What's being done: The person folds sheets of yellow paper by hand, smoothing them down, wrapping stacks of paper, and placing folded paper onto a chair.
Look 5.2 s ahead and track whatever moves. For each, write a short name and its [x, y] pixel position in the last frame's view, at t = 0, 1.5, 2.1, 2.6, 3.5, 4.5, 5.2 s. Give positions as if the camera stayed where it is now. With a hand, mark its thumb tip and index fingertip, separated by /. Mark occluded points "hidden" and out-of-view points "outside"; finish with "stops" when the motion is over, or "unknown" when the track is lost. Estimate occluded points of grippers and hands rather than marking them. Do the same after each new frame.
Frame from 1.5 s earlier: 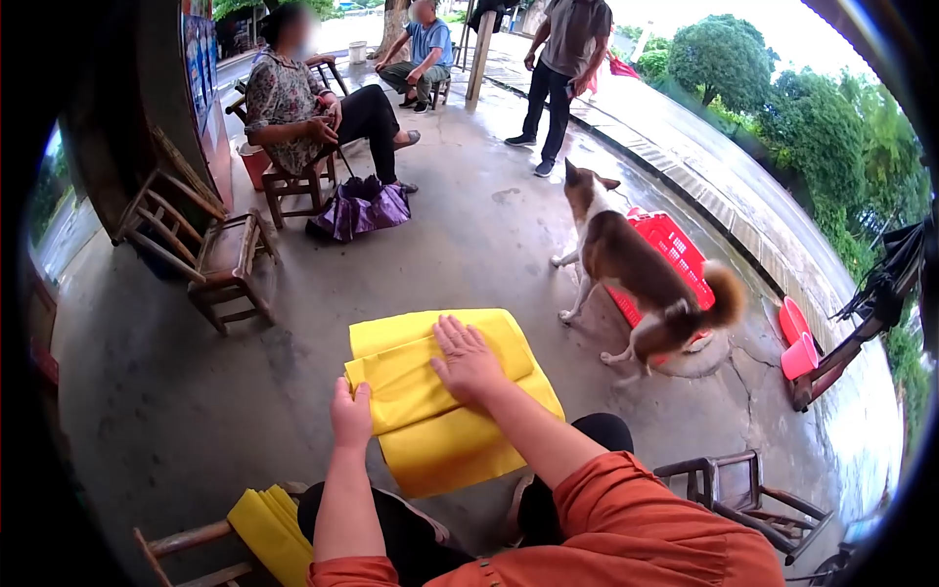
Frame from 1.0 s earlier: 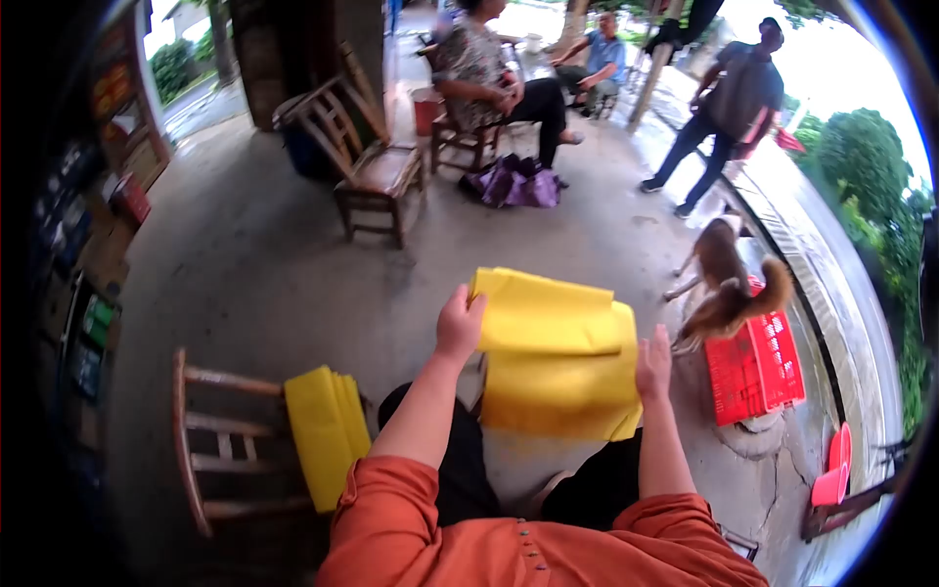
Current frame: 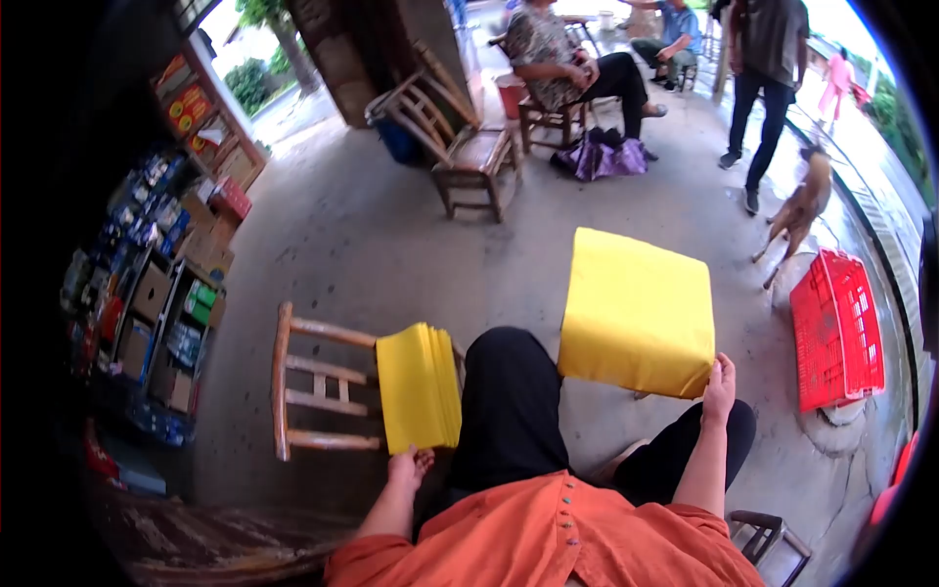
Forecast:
yellow paper sheets: [640, 311] [685, 318] [693, 320] [696, 318] [687, 309] stops
left hand: [409, 441]/[418, 443] [673, 399]/[683, 370] [685, 381]/[685, 368] [686, 366]/[681, 363] [625, 366]/[634, 353] [668, 361]/[661, 354] [667, 364]/[664, 358]
right hand: [717, 363]/[718, 354] [713, 381]/[705, 384] [715, 382]/[712, 373] [706, 382]/[702, 375] [709, 362]/[711, 357] stops

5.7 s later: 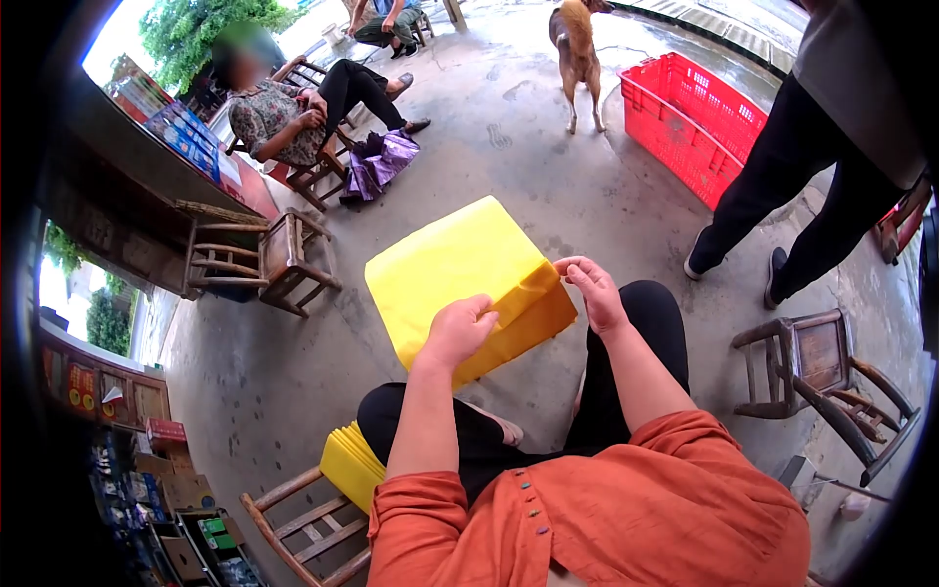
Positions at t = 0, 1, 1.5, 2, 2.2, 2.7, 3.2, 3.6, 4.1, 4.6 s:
left hand: [493, 316]/[486, 316] [519, 329]/[529, 321] [527, 333]/[522, 313] [527, 333]/[525, 315] [528, 333]/[525, 315] [529, 332]/[526, 316] [529, 332]/[526, 316] [528, 324]/[525, 316] stops
right hand: [566, 272]/[557, 262] [565, 296]/[557, 302] [550, 313]/[544, 302] [538, 317]/[541, 306] [536, 317]/[540, 306] [534, 316]/[536, 298] [535, 314]/[536, 298] stops

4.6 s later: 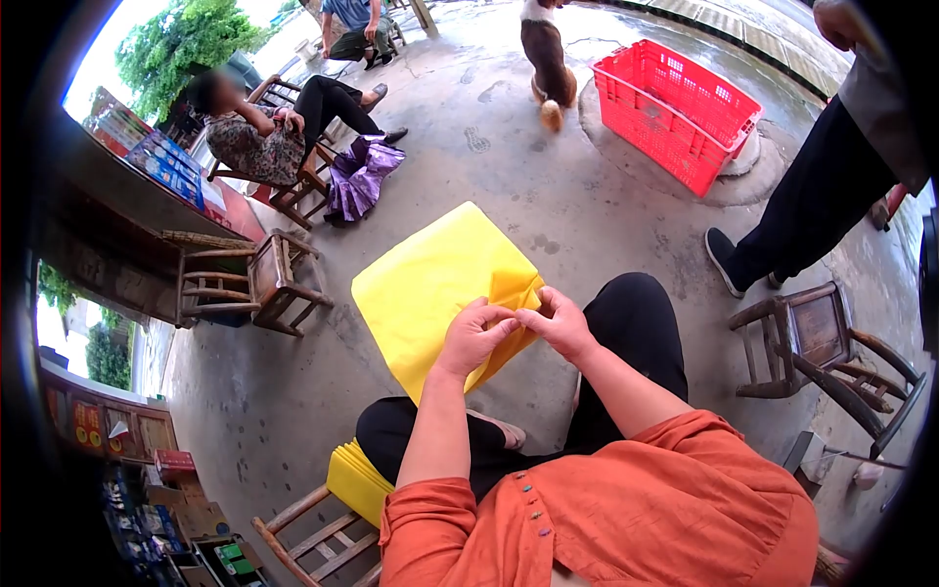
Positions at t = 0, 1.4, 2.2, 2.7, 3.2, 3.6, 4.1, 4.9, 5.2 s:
left hand: [516, 323]/[516, 318] [518, 323]/[517, 317] [514, 314]/[512, 312] [516, 315]/[512, 313] [510, 300]/[506, 302] [521, 328]/[504, 274] [419, 382]/[416, 364] [410, 383]/[406, 374] [400, 363]/[399, 358]
right hand: [518, 311]/[524, 303] [519, 312]/[522, 300] [530, 305]/[534, 296] [537, 306]/[529, 300] [558, 294]/[549, 283] [533, 288]/[531, 279] [530, 275]/[534, 272] [547, 294]/[541, 289] [521, 260]/[513, 249]

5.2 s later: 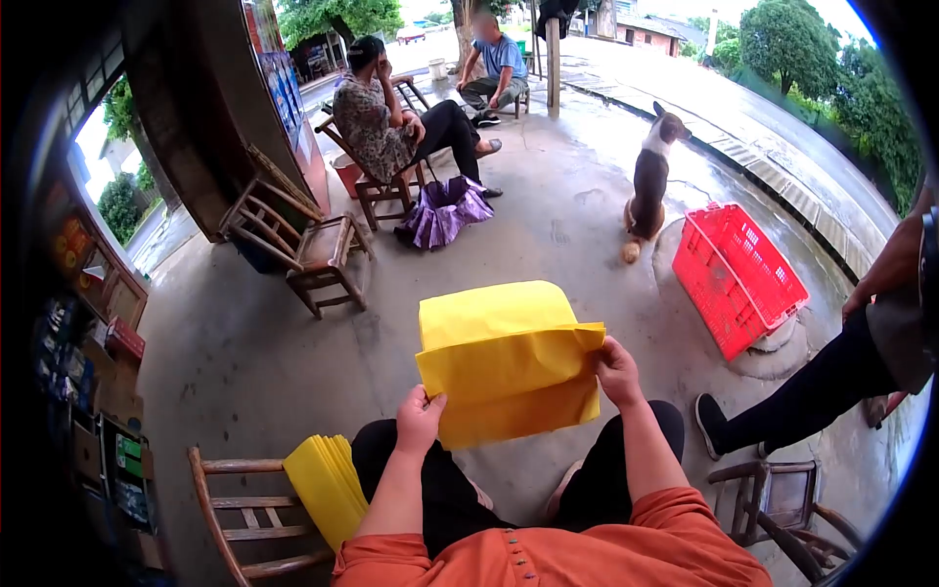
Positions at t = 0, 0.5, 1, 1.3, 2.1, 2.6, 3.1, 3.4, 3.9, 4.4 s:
yellow paper sheets: [509, 367] [505, 371] [500, 362] [498, 355] [498, 350] [500, 347] stops
left hand: [442, 394]/[442, 389] [431, 381]/[428, 382] [431, 387]/[423, 387] [437, 384]/[431, 367] [496, 384]/[503, 355] [499, 387]/[491, 353] [494, 392]/[479, 353] [492, 414]/[480, 359] [479, 403]/[479, 368] [472, 397]/[480, 372]
right hand: [589, 355]/[587, 344] [585, 343]/[584, 338] [576, 351]/[584, 355] [574, 353]/[581, 349] [561, 355]/[564, 333] [519, 372]/[530, 337] [529, 375]/[535, 342] [520, 382]/[526, 347] [510, 403]/[497, 367] [532, 394]/[518, 363]

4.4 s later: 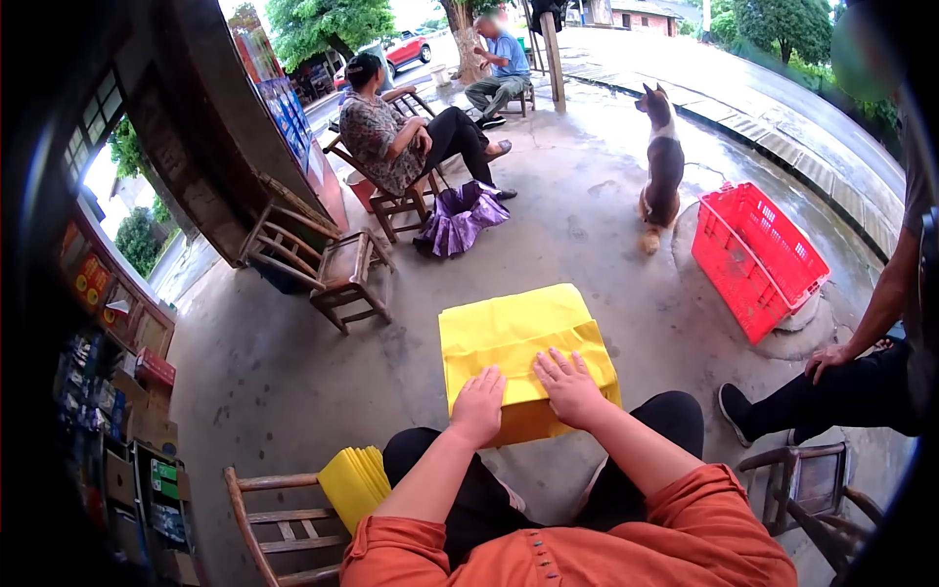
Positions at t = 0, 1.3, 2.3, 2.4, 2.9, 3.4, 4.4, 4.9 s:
yellow paper sheets: [525, 355] [518, 370] [515, 347] [514, 347] [512, 357] [515, 358] [510, 357] [507, 349]
left hand: [495, 402]/[501, 377] [459, 398]/[466, 383] [452, 373]/[445, 376] [451, 377]/[445, 380] [450, 393]/[442, 385] [522, 365]/[512, 335] [493, 363]/[487, 335] [472, 369]/[457, 346]
right hand: [553, 396]/[538, 366] [595, 377]/[585, 364] [594, 346]/[600, 342] [594, 348]/[601, 343] [593, 349]/[599, 347] [584, 348]/[587, 328] [514, 362]/[512, 332] [561, 336]/[564, 304]

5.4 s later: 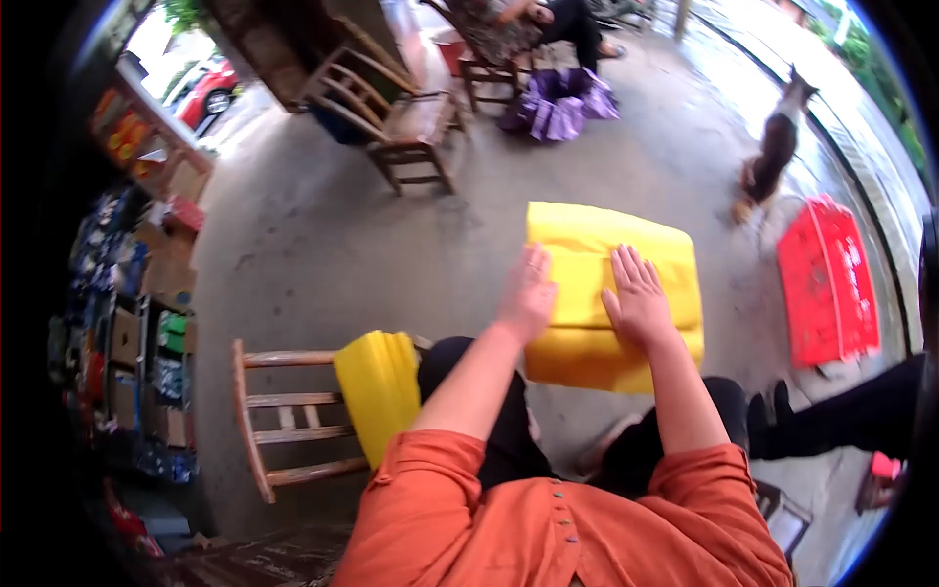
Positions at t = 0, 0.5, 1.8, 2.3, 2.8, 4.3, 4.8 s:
yellow paper sheets: [605, 291] [606, 288] [370, 416] [383, 401] stops
left hand: [549, 285]/[544, 254] [537, 282]/[530, 278] [388, 459]/[389, 453] [404, 478]/[408, 490] [628, 404]/[638, 388] [669, 386]/[665, 371] [671, 386]/[668, 371]
right hand: [607, 292]/[617, 254] [679, 288]/[696, 269] [716, 341]/[715, 328] [704, 347]/[706, 334] [699, 357]/[685, 352] [702, 372]/[691, 374] [701, 374]/[691, 374]

